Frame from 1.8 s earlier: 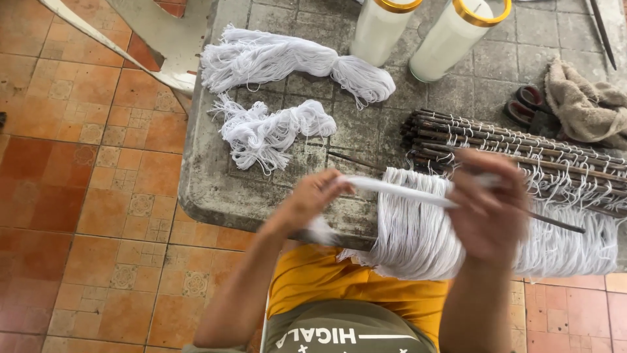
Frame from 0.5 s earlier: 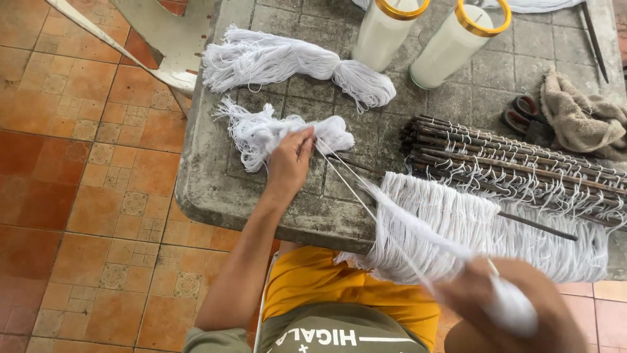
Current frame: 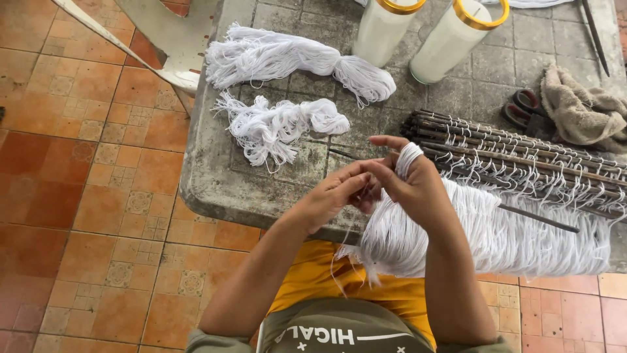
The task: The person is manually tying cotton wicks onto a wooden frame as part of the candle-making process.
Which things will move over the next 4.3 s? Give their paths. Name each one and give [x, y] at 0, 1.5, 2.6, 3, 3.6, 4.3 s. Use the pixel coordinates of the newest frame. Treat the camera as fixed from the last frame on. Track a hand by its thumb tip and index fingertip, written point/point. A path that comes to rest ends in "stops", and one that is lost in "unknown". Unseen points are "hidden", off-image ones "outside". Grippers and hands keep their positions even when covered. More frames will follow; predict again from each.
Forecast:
small bunch of white wicks: [408, 159] [370, 173] stops
single white wick strand: [343, 245] [350, 170] [342, 188] [343, 188] [347, 183] [345, 181]
left hand: [365, 175]/[387, 167] [350, 165]/[357, 180] [341, 171]/[349, 182] [333, 169]/[341, 175] [344, 176]/[344, 196] [339, 181]/[335, 203]
right hand: [363, 167]/[367, 143] [362, 178]/[349, 181] [353, 165]/[344, 165] [354, 170]/[351, 173] [353, 169]/[343, 170] [355, 166]/[348, 166]

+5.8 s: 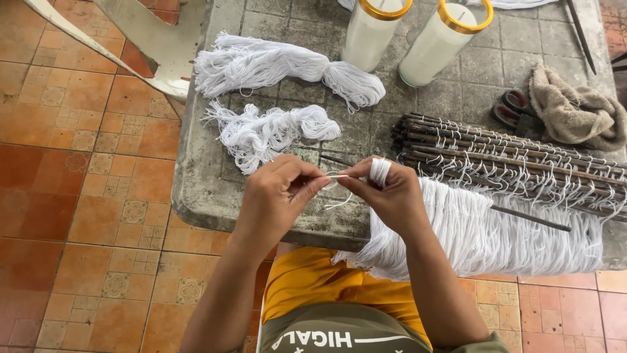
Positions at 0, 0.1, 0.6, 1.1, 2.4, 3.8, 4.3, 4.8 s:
small bunch of white wicks: [379, 172] [382, 169] [402, 184] [400, 180] [388, 185] [385, 179] [386, 182] [379, 188]
single white wick strand: [334, 180] [335, 180] [329, 199] [360, 180] [341, 180] [353, 175] [342, 180] [347, 183]
left hand: [326, 178]/[323, 179] [327, 187]/[325, 191] [352, 187]/[353, 181] [365, 186]/[359, 184] [324, 171]/[332, 176] [348, 183]/[353, 181] [327, 178]/[333, 177] [343, 179]/[346, 178]
right hand: [337, 180]/[339, 176] [341, 176]/[341, 171] [361, 194]/[363, 186] [362, 179]/[366, 176] [357, 185]/[356, 187] [361, 180]/[360, 179] [348, 187]/[355, 184] [342, 195]/[348, 191]

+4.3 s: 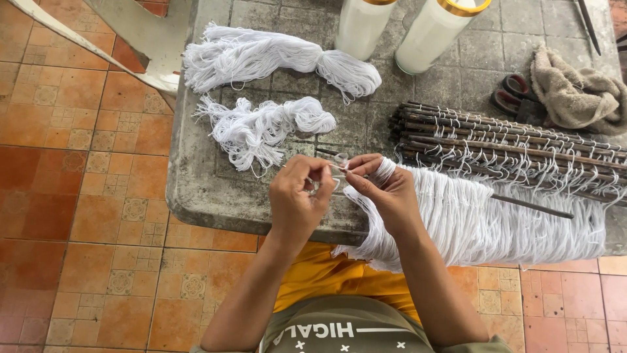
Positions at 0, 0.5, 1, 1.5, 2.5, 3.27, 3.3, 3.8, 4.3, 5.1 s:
small bunch of white wicks: [383, 172] [377, 179] [383, 169] [372, 177] [385, 185] [356, 163] [355, 163] [304, 181] [296, 160] [334, 164]
single white wick strand: [338, 172] [344, 174] [343, 181] [320, 187] [301, 184] [284, 196] [285, 196] [291, 191] [298, 193] [299, 200]
left hand: [323, 169]/[329, 168] [339, 170]/[343, 169] [326, 168]/[336, 167] [352, 174]/[360, 186] [365, 199]/[368, 213] [362, 175]/[352, 165] [362, 173]/[351, 164] [286, 156]/[287, 153] [297, 151]/[295, 148] [328, 152]/[325, 140]
right hand: [345, 179]/[351, 175] [338, 187]/[345, 183] [363, 163]/[363, 170] [367, 165]/[359, 180] [413, 181]/[398, 192] [374, 166]/[355, 168] [375, 168]/[351, 168] [379, 169]/[384, 150] [382, 171]/[382, 161] [381, 173]/[382, 157]

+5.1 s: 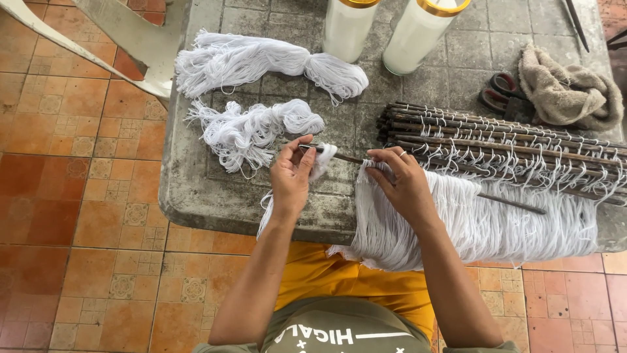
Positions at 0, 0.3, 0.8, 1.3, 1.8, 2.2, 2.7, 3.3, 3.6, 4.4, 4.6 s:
small bunch of white wicks: [319, 163] [312, 199] [332, 184] [332, 184] [317, 216] [367, 209] [363, 205] hidden hidden hidden hidden
single white wick strand: [287, 199] [288, 201] [302, 159] [313, 157] [305, 205] hidden hidden hidden hidden hidden hidden
thin rod hung with white wicks: [426, 179] [425, 179] [426, 178] [428, 177] [428, 178] [429, 173] [441, 181] [431, 178] [423, 177] [414, 175] [414, 175]
tangled bundle of white wicks: [255, 128] [255, 128] [255, 128] [255, 128] [255, 128] [255, 128] [253, 129] [247, 145] [245, 143] [251, 145] [250, 147]
left hand: [314, 152]/[312, 140] [352, 164]/[364, 152] [298, 146]/[293, 142] [305, 147]/[304, 136] [365, 172]/[368, 168] [341, 280]/[355, 274] [290, 144]/[294, 110] [279, 173]/[284, 150] [274, 158]/[273, 140] [288, 174]/[293, 156] [293, 174]/[297, 168]
right hand: [369, 171]/[368, 155] [369, 170]/[372, 149] [370, 170]/[373, 150] [370, 170]/[371, 150] [371, 169]/[372, 154] [378, 159]/[370, 148] [385, 160]/[371, 146] [312, 159]/[307, 149] [349, 153]/[345, 142] [309, 168]/[311, 165] [317, 170]/[320, 169]

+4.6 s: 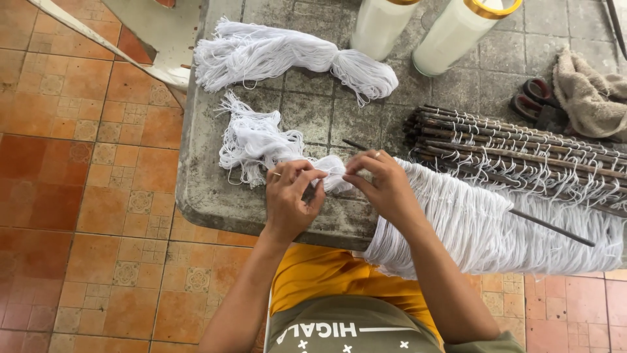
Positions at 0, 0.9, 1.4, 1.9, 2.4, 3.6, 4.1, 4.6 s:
tangled bundle of white wicks: [276, 151] [281, 123] stops
single white wick strand: hidden [403, 211] [371, 193] [363, 198] [325, 222] [356, 210] [357, 208] [355, 203]
left hand: [321, 182]/[325, 176] [375, 225]/[398, 222] [270, 170]/[272, 163] [292, 205]/[286, 207] [319, 223]/[307, 223] [352, 207]/[355, 197] [351, 202]/[354, 200] [349, 199]/[352, 169]
right hand: [346, 179]/[351, 178] [444, 187]/[445, 175] [465, 185]/[463, 181] [440, 190]/[439, 178] [321, 229]/[320, 215] [358, 212]/[363, 217] [358, 210]/[362, 214] [362, 207]/[366, 210]

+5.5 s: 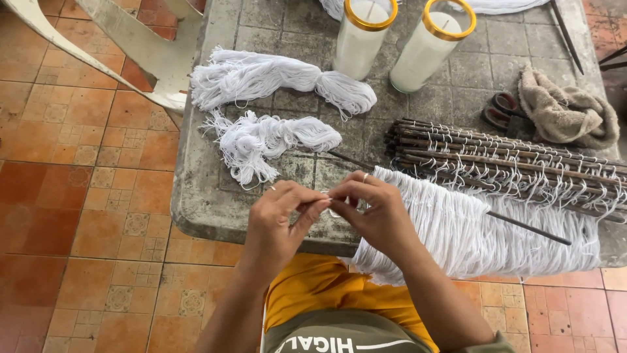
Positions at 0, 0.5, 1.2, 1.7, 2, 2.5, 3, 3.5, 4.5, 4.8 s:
single white wick strand: [328, 200] [324, 215] [365, 198] [364, 196] [363, 192] [351, 201] [354, 202] [342, 207] [339, 205] [340, 202]
left hand: [327, 201]/[327, 200] [346, 205]/[346, 202] [369, 207]/[359, 204] [359, 192]/[365, 192] [362, 196]/[360, 195] [358, 200]/[361, 187] [356, 206]/[352, 208] [327, 198]/[324, 179] [328, 186]/[329, 193] [330, 189]/[331, 195]
right hand: [327, 205]/[324, 201] [333, 226]/[335, 218] [361, 197]/[367, 191] [372, 193]/[365, 196] [372, 185]/[363, 192] [367, 187]/[361, 198] [365, 186]/[359, 199] [356, 193]/[355, 203] [351, 206]/[348, 210] [353, 203]/[345, 205]

